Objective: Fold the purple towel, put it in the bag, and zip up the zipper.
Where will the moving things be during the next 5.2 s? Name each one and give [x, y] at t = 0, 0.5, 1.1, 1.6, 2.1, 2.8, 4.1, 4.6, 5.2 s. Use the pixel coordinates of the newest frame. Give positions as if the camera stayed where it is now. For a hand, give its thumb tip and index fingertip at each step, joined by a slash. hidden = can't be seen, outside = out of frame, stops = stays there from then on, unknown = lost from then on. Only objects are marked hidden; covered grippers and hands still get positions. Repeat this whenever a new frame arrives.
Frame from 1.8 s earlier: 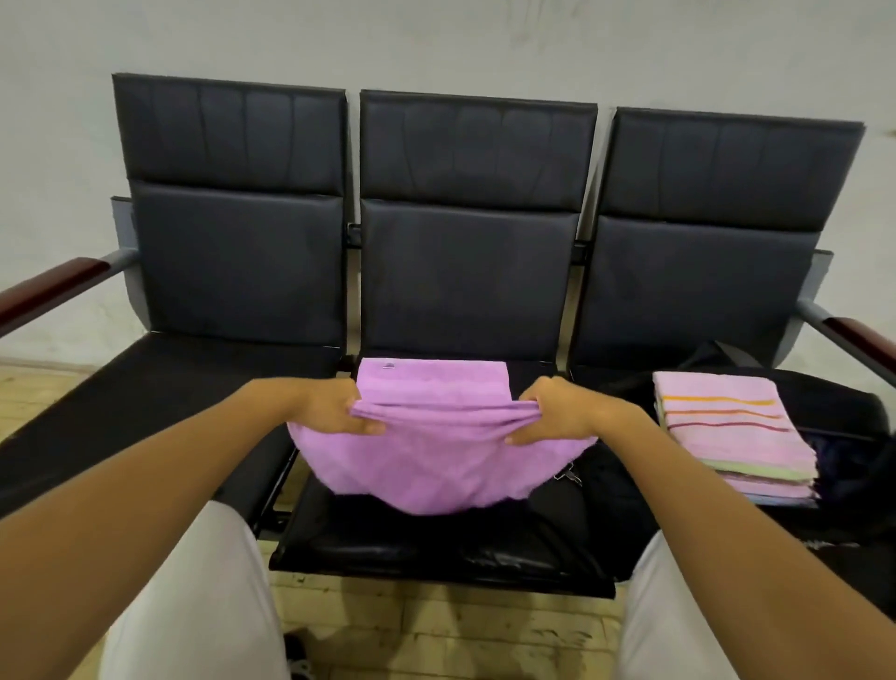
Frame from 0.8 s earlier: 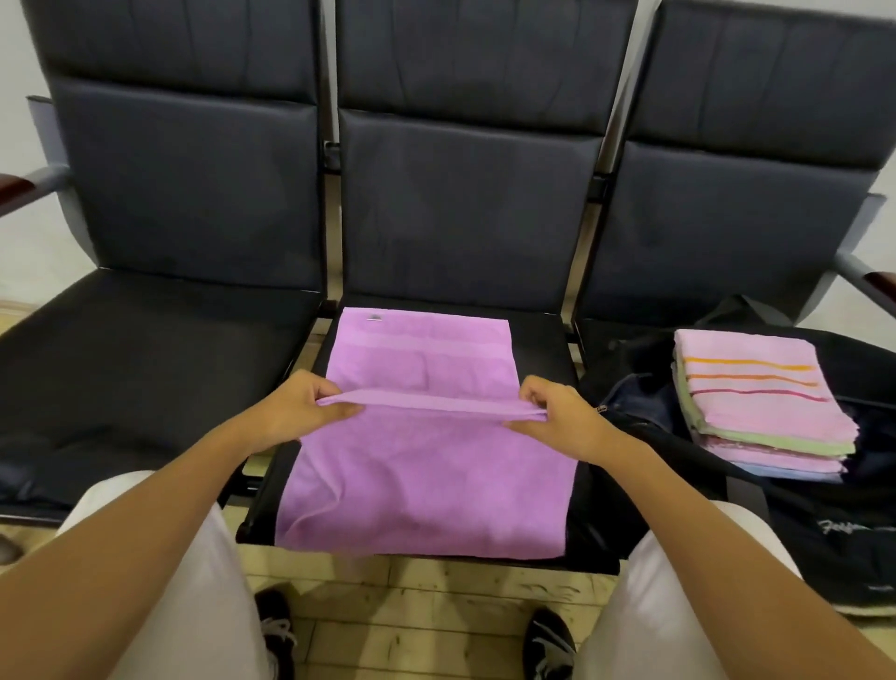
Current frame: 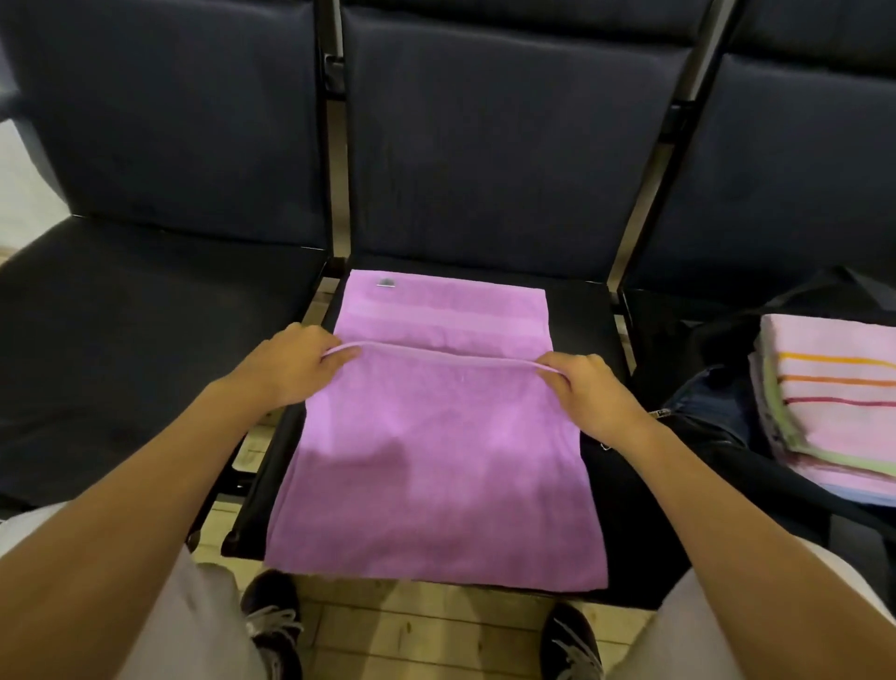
purple towel: [441, 435] [439, 436] [448, 462] [448, 440] [444, 410] [441, 412] [446, 410] [444, 413] [448, 371]
left hand: [355, 348]/[318, 377] [357, 425]/[332, 437] [356, 366]/[350, 391] [353, 313]/[349, 321] [347, 298]/[343, 296] [360, 322]/[358, 320] [363, 316]/[364, 322] [367, 307]/[366, 309] [335, 267]/[338, 265]
right hand: [541, 368]/[531, 376] [523, 434]/[524, 431] [547, 368]/[550, 393] [548, 326]/[549, 329] [556, 321]/[552, 318] [528, 341]/[531, 344] [545, 308]/[543, 305] [550, 311]/[550, 309] [581, 294]/[577, 282]

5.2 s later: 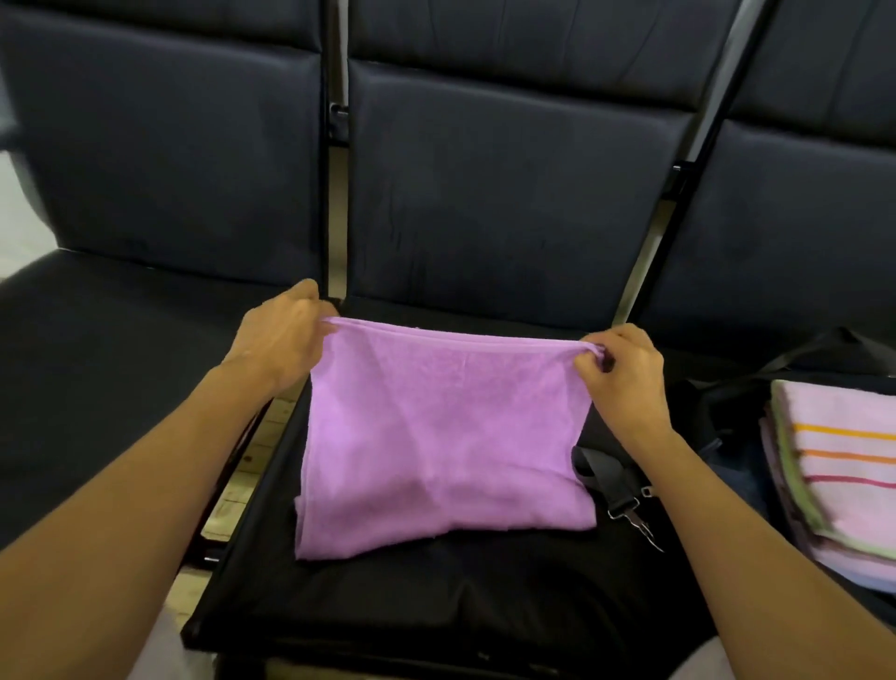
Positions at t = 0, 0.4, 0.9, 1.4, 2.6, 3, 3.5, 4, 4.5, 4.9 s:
purple towel: [445, 435] [461, 395] [467, 394] [459, 456] [467, 463] [463, 493] [446, 500] [460, 465] [459, 459] [471, 453]
left hand: [329, 320]/[332, 318] [301, 283]/[317, 277] [216, 282]/[218, 223] [207, 270]/[223, 262] [368, 323]/[387, 338] [439, 361]/[448, 364] [444, 360]/[465, 385] [435, 361]/[436, 340] [431, 394]/[424, 347] [444, 401]/[432, 384]
right hand: [586, 355]/[582, 343] [672, 308]/[658, 303] [754, 323]/[759, 292] [750, 317]/[728, 309] [609, 328]/[577, 335] [492, 361]/[473, 372] [445, 398]/[443, 397] [494, 358]/[486, 341] [513, 349]/[502, 327] [539, 339]/[523, 318]

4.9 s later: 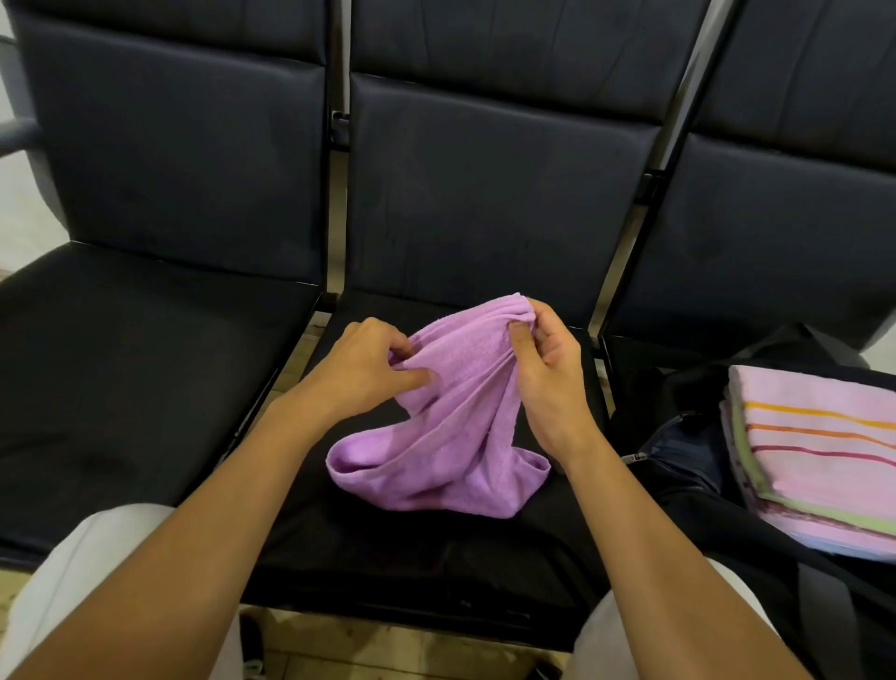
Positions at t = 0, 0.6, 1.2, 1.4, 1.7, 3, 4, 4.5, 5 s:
purple towel: [455, 418] [444, 352] [480, 403] [515, 430] [515, 411] [470, 442] [472, 382] [475, 385] [470, 375]
left hand: [432, 373]/[422, 359] [408, 265]/[407, 242] [433, 264]/[462, 277] [485, 371]/[493, 392] [457, 321]/[479, 328] [427, 335]/[435, 338] [417, 354]/[432, 329] [402, 335]/[419, 345] [411, 321]/[430, 307]
right hand: [515, 317]/[502, 300] [532, 304]/[522, 286] [554, 298]/[531, 310] [565, 304]/[538, 313] [582, 315]/[558, 308] [525, 331]/[498, 342] [511, 362]/[502, 348] [523, 353]/[527, 338] [531, 345]/[514, 338]

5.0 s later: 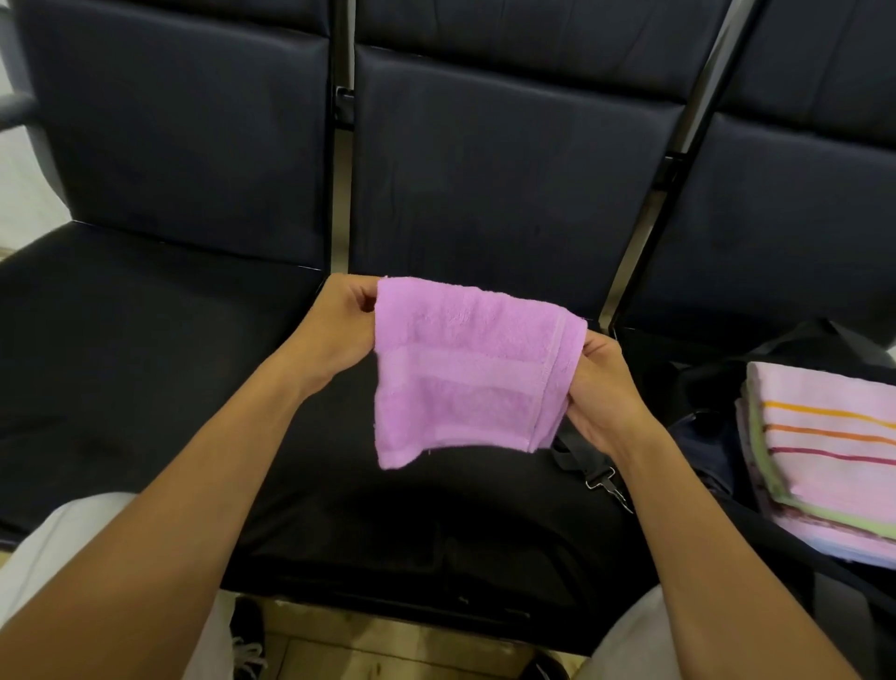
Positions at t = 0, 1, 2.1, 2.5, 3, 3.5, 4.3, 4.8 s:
purple towel: [473, 367] [481, 364] [482, 374] [484, 361] [491, 375] [488, 375] [600, 405] [847, 445]
left hand: [413, 309]/[432, 295] [414, 321]/[417, 273] [443, 329]/[447, 322] [442, 306]/[440, 288] [447, 340]/[451, 324] [428, 349]/[449, 320] [556, 394]/[555, 334] [800, 424]/[806, 360]
right hand: [539, 337]/[521, 329] [543, 332]/[527, 311] [545, 320]/[518, 341] [547, 312]/[530, 311] [540, 332]/[532, 346] [540, 334]/[530, 335] [670, 383]/[659, 369] outside

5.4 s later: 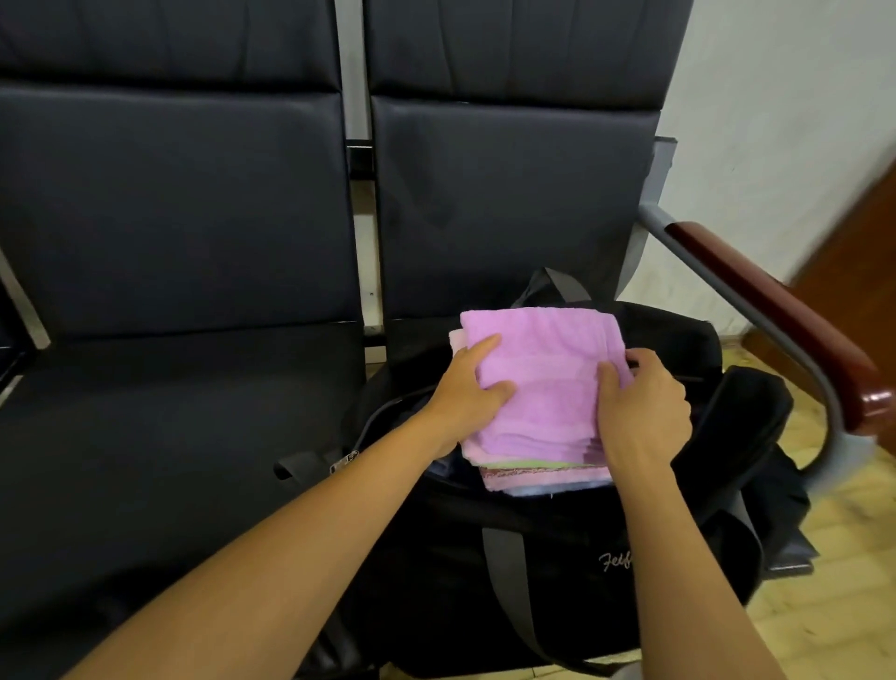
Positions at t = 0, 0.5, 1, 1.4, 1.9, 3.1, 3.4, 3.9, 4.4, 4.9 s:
purple towel: [543, 381] [545, 371] [540, 377] [557, 390] [561, 386] [560, 391] [550, 407] [543, 382] stops
black duffel bag: [567, 505] [567, 505] [567, 505] [567, 505] [567, 505] [562, 482] [562, 489] [559, 496] [557, 506] [558, 505]
left hand: [512, 379]/[499, 330] [497, 369]/[486, 310] [503, 379]/[487, 335] [525, 391]/[495, 347] [462, 371]/[468, 353] [459, 291]/[465, 290] [458, 369]/[460, 344] [477, 496]/[454, 494] [514, 470]/[500, 498] [491, 427]/[502, 434]
right hand: [611, 356]/[631, 350] [625, 343]/[637, 333] [506, 371]/[519, 332] [534, 384]/[546, 345] [531, 380]/[547, 345] [527, 382]/[542, 347] [562, 377]/[567, 365] [595, 381]/[592, 401] [555, 409]/[560, 459] [629, 393]/[622, 438]

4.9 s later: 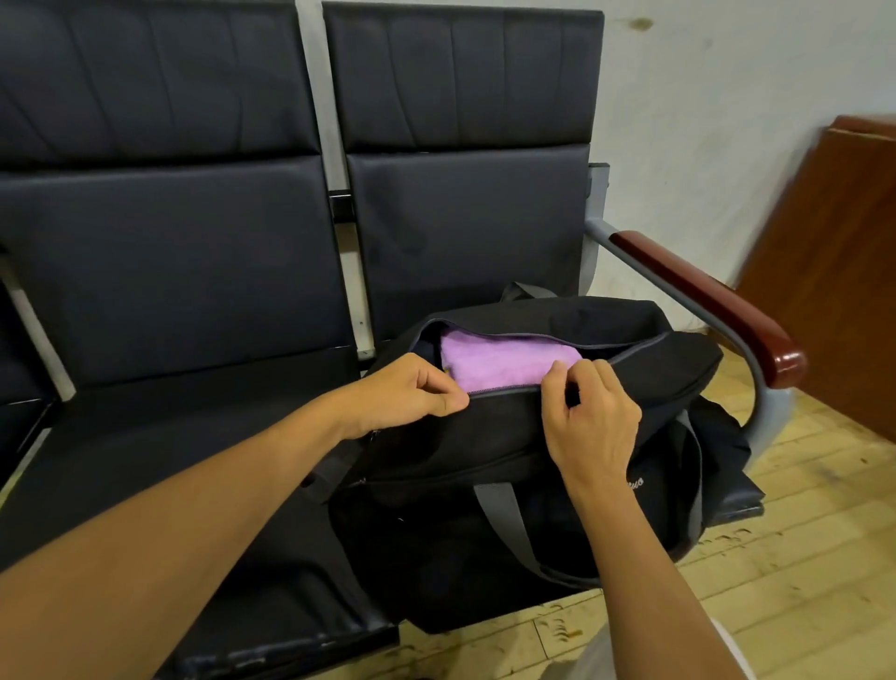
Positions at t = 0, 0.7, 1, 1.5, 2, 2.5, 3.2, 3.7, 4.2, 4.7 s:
left hand: [466, 400]/[477, 407] [349, 401]/[347, 411] [352, 431]/[360, 459] [348, 414]/[354, 440] [352, 434]/[354, 431] [362, 451]/[369, 433] [353, 444]/[359, 433] [363, 440]/[354, 430] [441, 385]/[443, 374] [446, 384]/[440, 382]
right hand: [567, 361]/[568, 398] [459, 368]/[470, 375] [405, 372]/[413, 369] [336, 429]/[343, 414] [352, 409]/[358, 421] [354, 405]/[361, 410] [370, 391]/[371, 378] [440, 359]/[441, 366] [446, 358]/[442, 370] [536, 338]/[532, 334]

